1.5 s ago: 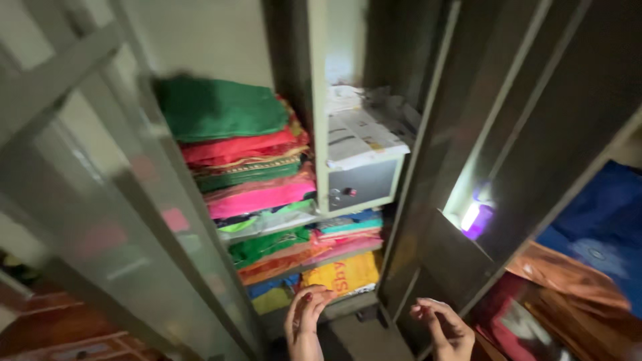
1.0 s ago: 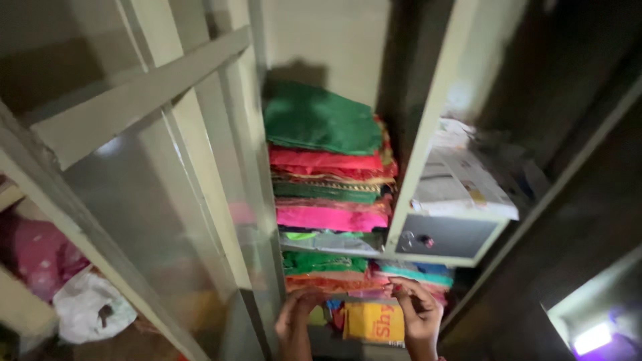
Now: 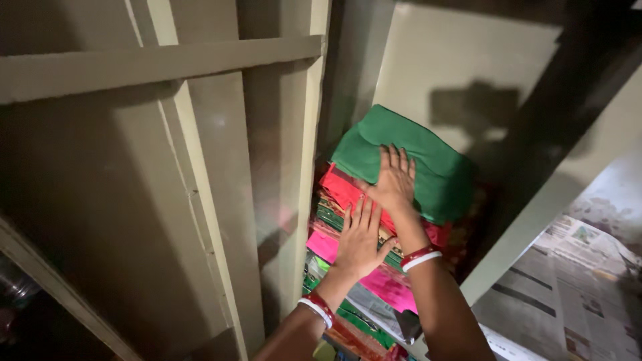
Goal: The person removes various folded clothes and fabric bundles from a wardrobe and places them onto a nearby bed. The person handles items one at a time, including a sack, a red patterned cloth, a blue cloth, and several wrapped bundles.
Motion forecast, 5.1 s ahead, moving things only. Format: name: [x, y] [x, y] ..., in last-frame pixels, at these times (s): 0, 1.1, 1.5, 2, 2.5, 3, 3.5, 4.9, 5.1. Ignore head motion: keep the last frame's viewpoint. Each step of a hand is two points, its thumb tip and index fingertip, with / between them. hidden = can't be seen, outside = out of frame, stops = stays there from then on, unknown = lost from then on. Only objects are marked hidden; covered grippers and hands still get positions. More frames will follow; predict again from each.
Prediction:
green folded cloth: [403, 163] [403, 159] [404, 159] [427, 154] [451, 146] [507, 245] outside hidden hidden
left hand: [397, 239]/[375, 203] [393, 239]/[371, 199] [389, 242]/[370, 202] [395, 244]/[371, 202] [397, 255]/[378, 212] [373, 284]/[366, 256] outside/[417, 342] unknown
right hand: [357, 182]/[385, 146] [364, 169]/[381, 144] [357, 169]/[379, 143] [415, 137]/[407, 152] [479, 169]/[458, 156] [557, 292]/[537, 249] outside unknown

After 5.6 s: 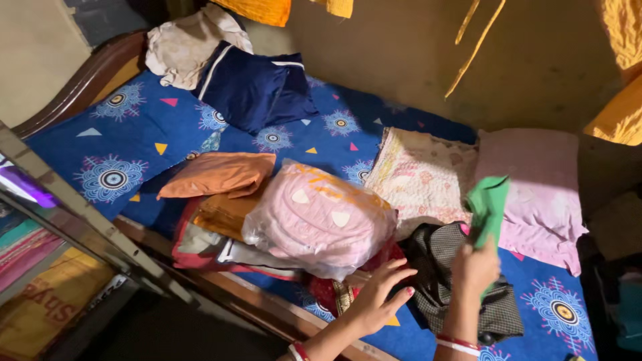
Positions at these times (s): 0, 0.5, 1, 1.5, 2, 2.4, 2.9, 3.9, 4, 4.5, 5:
green folded cloth: [488, 219] [457, 280] [457, 280] hidden hidden hidden hidden hidden hidden hidden hidden
left hand: [411, 291]/[413, 272] [405, 286]/[406, 270] [357, 265]/[362, 253] [187, 269]/[195, 260] outside outside outside outside outside outside outside
right hand: [467, 243]/[481, 240] [403, 274]/[413, 262] [383, 245]/[377, 236] [278, 234]/[271, 230] [117, 281]/[105, 282] outside outside outside outside outside outside

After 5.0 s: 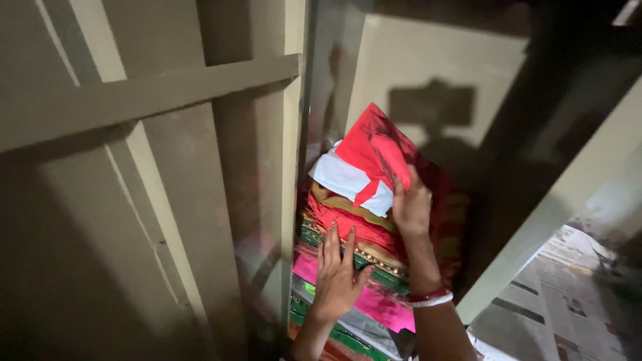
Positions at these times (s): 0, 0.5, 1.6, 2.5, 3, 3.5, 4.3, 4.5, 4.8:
red printed fabric bag: [389, 158] [395, 196] outside outside hidden hidden hidden hidden hidden
left hand: [372, 266]/[349, 229] [364, 267]/[342, 230] outside/[410, 360] outside unknown
right hand: [397, 176]/[407, 162] [462, 230]/[469, 207] outside outside unknown

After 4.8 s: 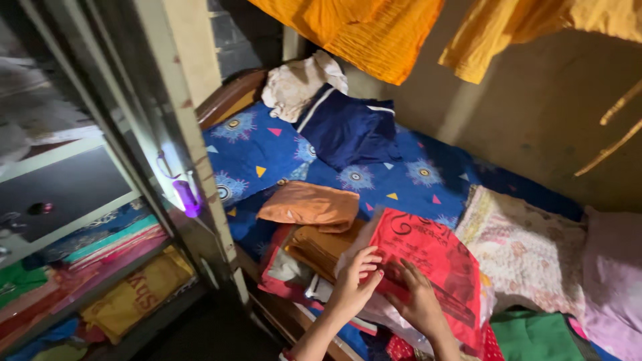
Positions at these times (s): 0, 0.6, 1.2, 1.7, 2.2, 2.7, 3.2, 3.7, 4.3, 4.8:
left hand: [381, 272]/[375, 247] [231, 258]/[237, 252] outside outside outside outside outside outside outside outside
right hand: [388, 295]/[394, 260] [308, 249]/[302, 242] [114, 282]/[107, 278] outside outside outside outside outside outside outside

